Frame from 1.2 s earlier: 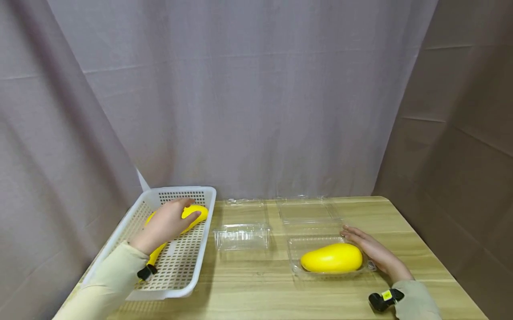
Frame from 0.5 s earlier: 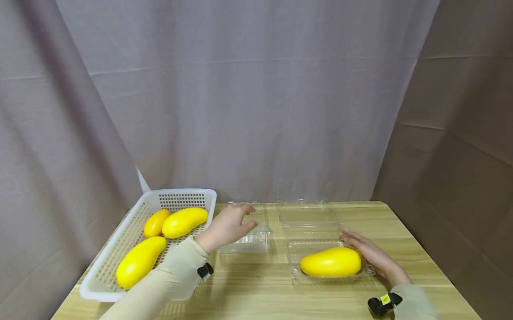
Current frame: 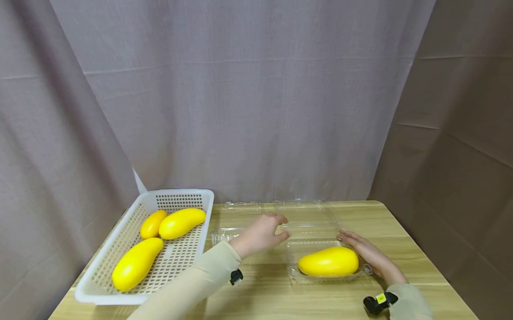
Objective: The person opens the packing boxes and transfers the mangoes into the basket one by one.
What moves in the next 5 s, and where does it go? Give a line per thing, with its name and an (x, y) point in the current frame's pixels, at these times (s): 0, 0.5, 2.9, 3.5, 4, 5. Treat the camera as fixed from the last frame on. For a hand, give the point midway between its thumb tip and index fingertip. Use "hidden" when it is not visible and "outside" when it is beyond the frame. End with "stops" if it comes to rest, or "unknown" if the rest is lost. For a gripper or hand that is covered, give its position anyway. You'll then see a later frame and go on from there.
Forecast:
large yellow mango: (329, 262) (329, 262) (321, 254) (315, 240) (293, 225) hidden
left hand: (297, 228) (318, 241) (329, 252) (321, 239) (301, 225) unknown

